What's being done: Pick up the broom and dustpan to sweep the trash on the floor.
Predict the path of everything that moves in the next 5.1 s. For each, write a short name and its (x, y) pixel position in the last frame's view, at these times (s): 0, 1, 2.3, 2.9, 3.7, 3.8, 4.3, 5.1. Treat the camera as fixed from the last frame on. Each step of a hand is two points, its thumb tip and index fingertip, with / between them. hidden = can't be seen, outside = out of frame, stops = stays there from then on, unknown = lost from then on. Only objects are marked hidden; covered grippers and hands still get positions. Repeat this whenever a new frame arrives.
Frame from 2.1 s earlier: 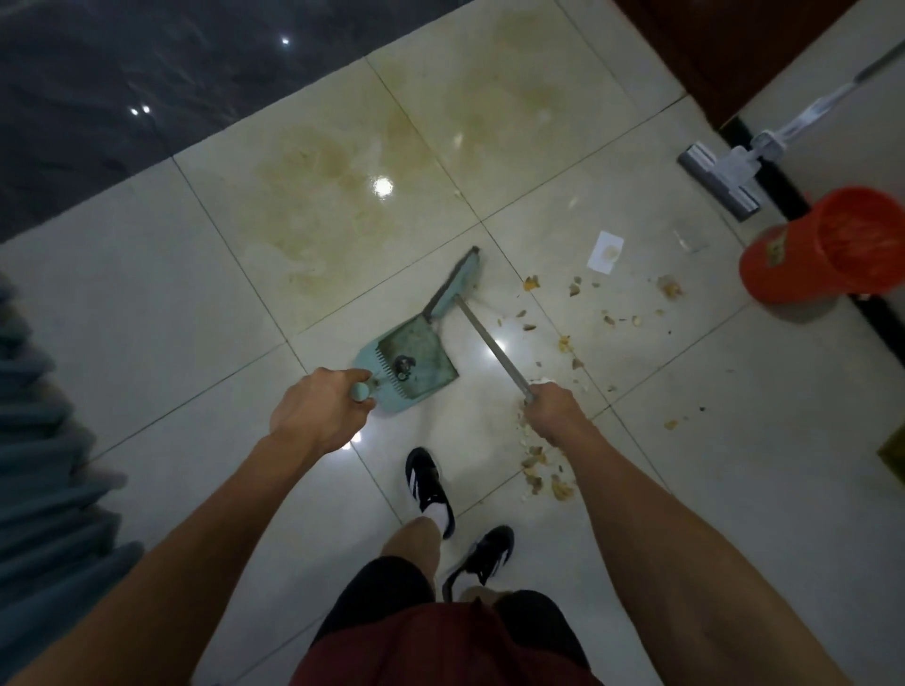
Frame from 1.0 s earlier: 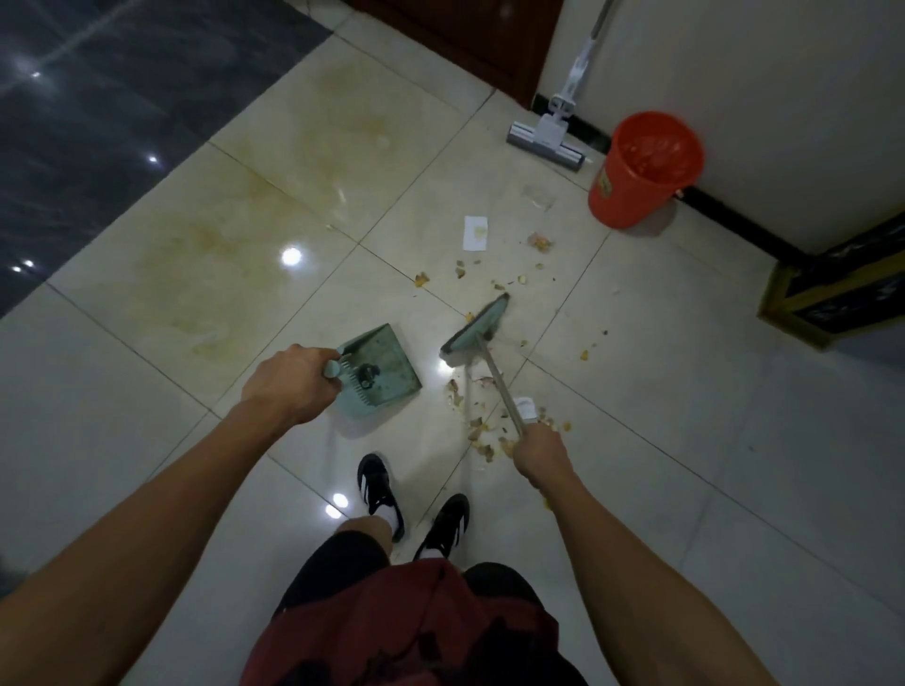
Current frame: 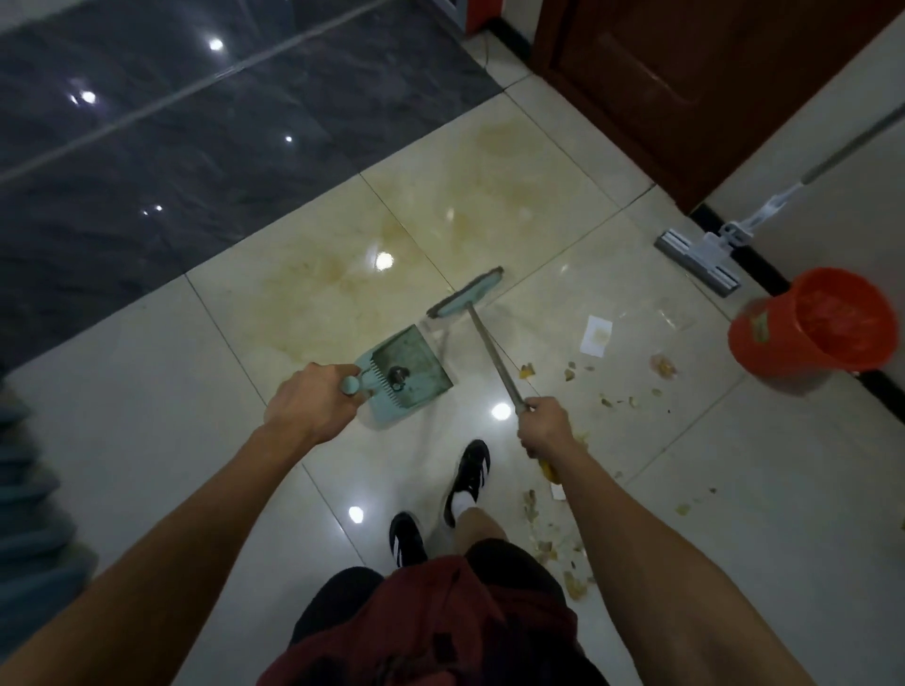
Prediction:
green broom with metal handle: (482, 330) (497, 319) (620, 367) (656, 325) (608, 405) (610, 399) (698, 317) (745, 266)
green long-handled dustpan: (402, 375) (406, 316) (546, 348) (605, 314) (563, 324) (561, 318) (629, 269) (684, 249)
pile of yellow-brown food scraps: (573, 424) (573, 424) (573, 424) (573, 424) (593, 461) (591, 455) (607, 441) (607, 441)
left hand: (363, 391)/(362, 385) (370, 320)/(367, 317) (514, 339)/(508, 335) (569, 307)/(571, 300) (547, 303)/(547, 303) (545, 297)/(547, 299) (597, 257)/(593, 258) (648, 246)/(645, 245)
right hand: (525, 411)/(523, 408) (530, 389)/(521, 390) (612, 436)/(609, 432) (654, 398)/(646, 396) (572, 468)/(578, 464) (592, 458)/(586, 453) (657, 386)/(651, 382) (738, 321)/(732, 323)

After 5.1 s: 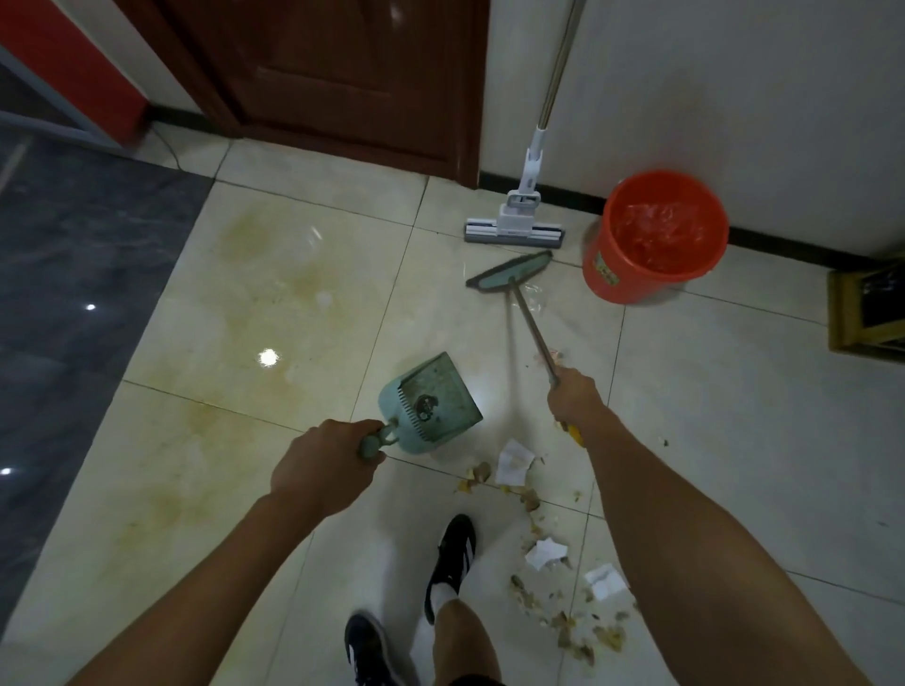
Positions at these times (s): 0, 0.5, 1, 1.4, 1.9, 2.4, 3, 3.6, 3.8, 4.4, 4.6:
green broom with metal handle: (526, 311) (542, 422) (512, 641) outside outside outside outside outside outside outside (758, 609)
green long-handled dustpan: (428, 405) (427, 454) (372, 639) outside outside outside outside outside outside outside (661, 676)
white paper scrap: (515, 463) (515, 463) (500, 496) (506, 520) (506, 520) (506, 520) (556, 554) (548, 528) stops
clear plastic wrapper: (530, 298) (555, 372) (560, 437) (563, 484) stops
pile of yellow-brown food scraps: (544, 537) (544, 537) (544, 602) (558, 630) (558, 630) (558, 630) outside (593, 626) stops
left hand: (381, 445)/(381, 436) (382, 498)/(388, 480) (298, 680)/(308, 654) outside outside outside outside outside outside outside (614, 661)/(607, 643)
right hand: (557, 386)/(555, 379) (542, 535)/(553, 527) outside outside outside outside outside outside outside outside outside

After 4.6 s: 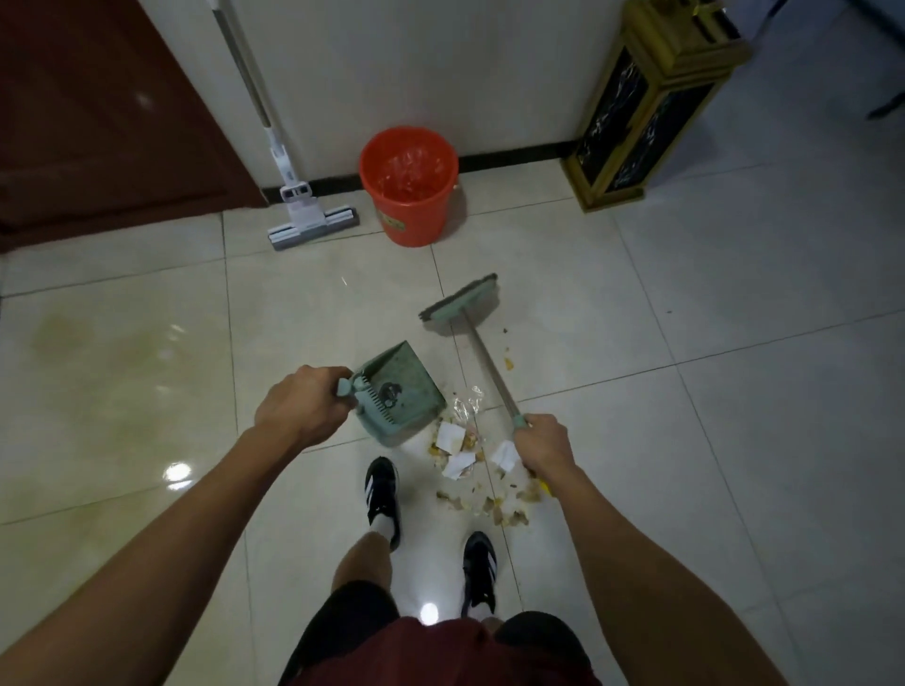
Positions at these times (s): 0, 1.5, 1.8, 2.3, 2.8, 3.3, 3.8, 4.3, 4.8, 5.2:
green broom with metal handle: (481, 347) (456, 489) (464, 500) (477, 444) (465, 476) (445, 507) (435, 532) (477, 486) (577, 546) (507, 552)
green long-handled dustpan: (394, 393) (361, 450) (360, 470) (352, 425) (355, 422) (339, 546) (308, 619) (365, 589) (374, 570) (372, 565)
white paper scrap: (505, 455) (505, 455) (505, 455) (505, 455) (505, 455) (505, 455) (505, 455) (505, 455) (505, 455) (483, 525)
clear plastic wrapper: (467, 406) hidden (457, 446) stops
pile of yellow-brown food scraps: (481, 470) (482, 501) (480, 508) (459, 472) (460, 477) (475, 539) (475, 539) (475, 539) (475, 539) (467, 537)
left hand: (354, 395)/(353, 392) (313, 474)/(320, 453) (312, 481)/(322, 469) (309, 428)/(316, 421) (325, 423)/(331, 414) (280, 571)/(289, 551) (259, 655)/(267, 635) (324, 605)/(330, 589) (338, 571)/(345, 557) (341, 565)/(350, 548)
right hand: (525, 433)/(519, 432) (450, 598)/(458, 588) (478, 599)/(478, 599) (465, 519)/(468, 523) (462, 565)/(462, 570) (482, 600)/(488, 587) (493, 628)/(493, 616) (508, 652)/(502, 635) (571, 646)/(581, 639) (515, 670)/(524, 654)

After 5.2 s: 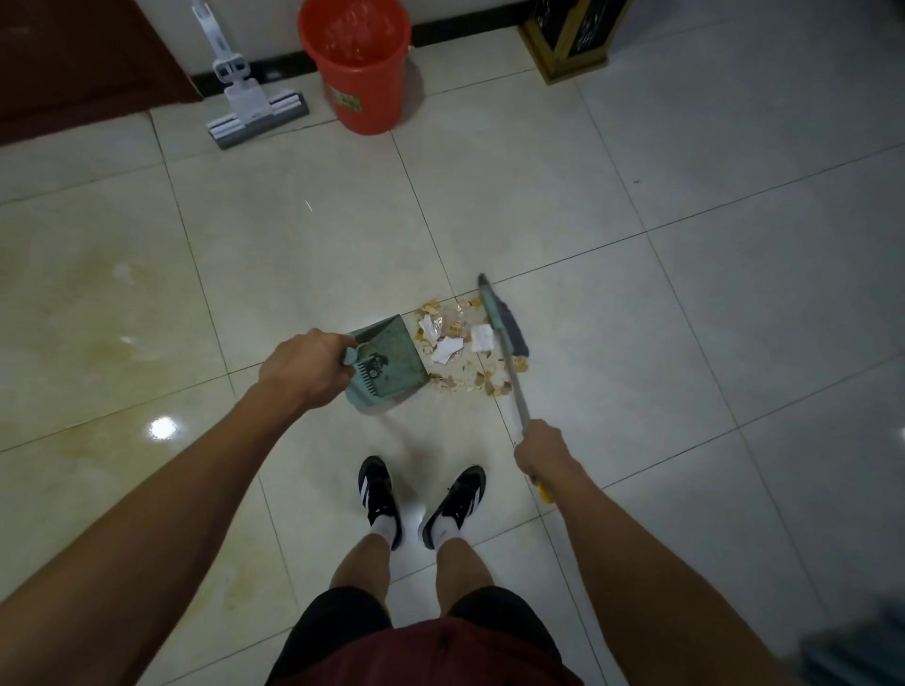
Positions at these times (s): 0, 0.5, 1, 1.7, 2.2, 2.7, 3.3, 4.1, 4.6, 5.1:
green broom with metal handle: (508, 356) (448, 371) (398, 407) (381, 339) (340, 331) (408, 398) (487, 448) (561, 429) (500, 444) (426, 463)
green long-handled dustpan: (382, 364) (373, 375) (367, 391) (291, 423) (276, 409) (301, 427) (376, 479) (398, 456) (382, 455) (361, 465)
white paper scrap: (428, 327) (401, 341) hidden hidden hidden hidden hidden hidden hidden hidden
crumpled white paper scrap: (447, 349) (433, 364) (385, 384) (344, 406) (345, 413) (344, 414) (363, 421) (379, 415) stops
white paper scrap: (482, 337) (438, 354) (406, 366) (359, 383) (357, 390) (360, 394) (384, 407) (399, 404) stops
clear plastic wrapper: (448, 315) (412, 331) (373, 362) (330, 385) (327, 393) (333, 392) (360, 397) (375, 391) (372, 395) (376, 399)
pile of yellow-brown food scraps: (468, 349) (441, 367) (392, 381) (297, 387) (285, 378) (311, 392) (380, 432) (406, 418) (390, 419) (373, 426)
left hand: (352, 363)/(358, 352) (336, 379)/(342, 374) (336, 390)/(340, 382) (252, 422)/(259, 414) (229, 423)/(227, 422) (260, 433)/(265, 424) (345, 476)/(349, 462) (362, 455)/(364, 441) (350, 464)/(356, 450) (328, 475)/(331, 464)
right hand: (525, 446)/(531, 438) (495, 472)/(491, 453) (457, 519)/(457, 488) (450, 447)/(448, 419) (387, 397)/(388, 388) (458, 488)/(461, 489) (542, 534)/(535, 539) (572, 548)/(578, 535) (503, 545)/(510, 525) (463, 584)/(466, 546)

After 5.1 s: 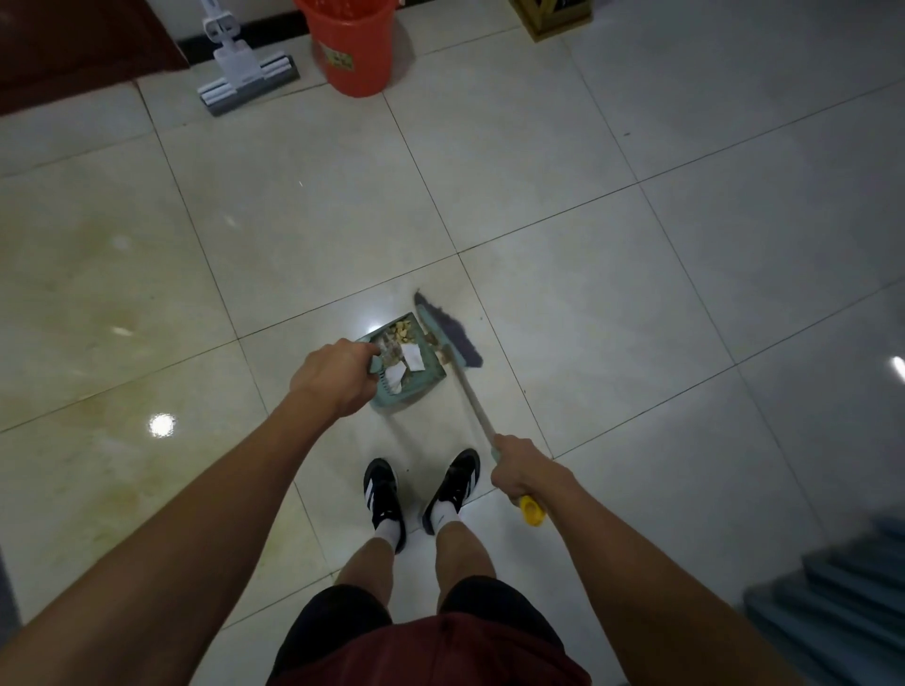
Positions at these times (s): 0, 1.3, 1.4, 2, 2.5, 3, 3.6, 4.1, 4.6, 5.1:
green broom with metal handle: (458, 371) (437, 324) (442, 327) (477, 386) (494, 352) (422, 394) (422, 361) (489, 363) (383, 410) (360, 421)
green long-handled dustpan: (402, 364) (378, 396) (382, 394) (393, 403) (381, 399) (374, 395) (336, 415) (341, 406) (335, 417) (319, 451)
crumpled white paper scrap: (394, 375) (373, 412) (381, 411) (391, 418) (377, 414) (372, 411) (333, 430) (339, 422) (336, 429) (318, 464)
white paper scrap: (413, 356) (383, 397) (387, 394) (398, 400) (386, 397) (380, 394) (341, 414) (346, 405) (342, 413) (322, 445)
clear plastic wrapper: (389, 351) (360, 390) (366, 388) (378, 396) (363, 392) (359, 390) (316, 410) (322, 402) (319, 413) (296, 444)
pile of yellow-brown food scraps: (406, 337) (380, 379) (385, 376) (396, 380) (386, 377) (379, 375) (342, 392) (347, 384) (340, 398) (312, 423)
left hand: (372, 372)/(373, 365) (339, 407)/(339, 402) (340, 408)/(338, 405) (351, 400)/(349, 401) (347, 401)/(348, 392) (342, 412)/(344, 398) (292, 430)/(293, 425) (299, 422)/(299, 419) (305, 432)/(306, 422) (275, 460)/(280, 451)
right hand: (504, 473)/(501, 445) (509, 420)/(502, 399) (502, 403)/(499, 386) (572, 473)/(562, 460) (563, 457)/(559, 444) (494, 481)/(490, 471) (529, 473)/(522, 453) (529, 453)/(530, 443) (458, 475)/(456, 472) (465, 496)/(452, 501)

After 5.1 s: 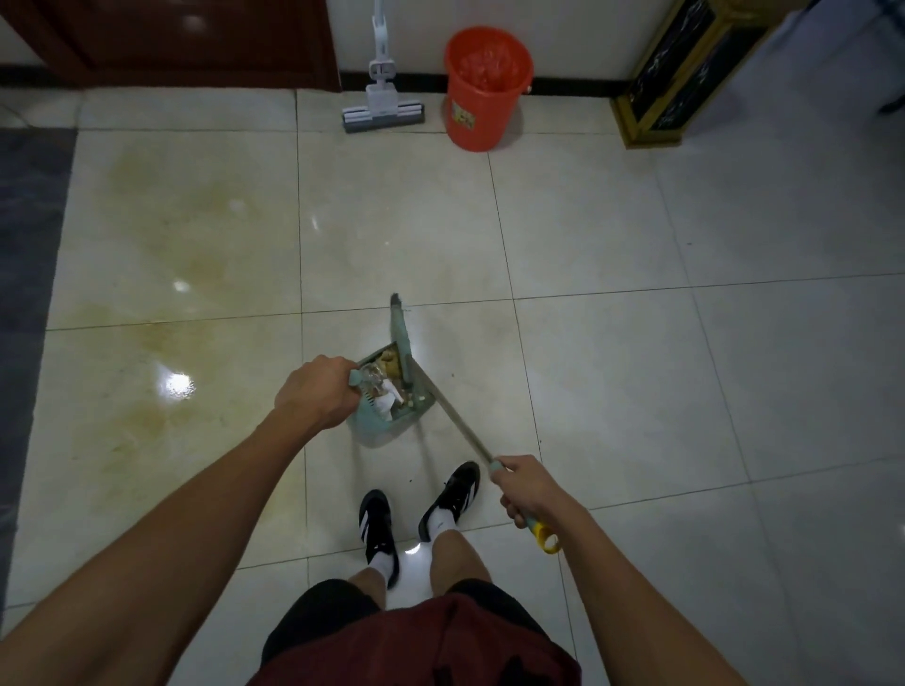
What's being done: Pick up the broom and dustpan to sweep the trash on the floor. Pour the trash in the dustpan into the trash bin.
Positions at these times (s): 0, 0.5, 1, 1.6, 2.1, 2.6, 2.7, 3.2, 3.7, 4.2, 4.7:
green broom with metal handle: (428, 382) (478, 331) (581, 249) (634, 125) (618, 28) outside outside outside outside outside outside
green long-handled dustpan: (389, 395) (394, 355) (508, 237) (591, 30) outside outside outside outside outside outside outside
crumpled white paper scrap: (385, 405) (395, 373) (509, 251) (594, 46) outside outside outside outside outside outside outside
white paper scrap: (393, 390) (402, 361) (515, 239) (599, 32) outside outside outside outside outside outside outside
clear plastic wrapper: (373, 382) (382, 346) (499, 226) (581, 20) outside outside outside outside outside outside hidden
pile of yellow-brown food scraps: (392, 369) (400, 337) (514, 217) (596, 5) outside outside outside outside hidden hidden hidden
left hand: (355, 388)/(358, 384) (343, 359)/(339, 363) (443, 234)/(443, 239) (513, 16)/(515, 11) outside outside outside outside outside outside outside
right hand: (500, 473)/(486, 475) (531, 442)/(518, 443) (606, 332)/(594, 339) (656, 168)/(650, 173) (639, 56)/(631, 69) (648, 21)/(642, 32) (652, 19)/(649, 25) (656, 17)/(651, 21) (655, 15)/(646, 25) (652, 22)/(643, 34) (659, 24)/(650, 35)

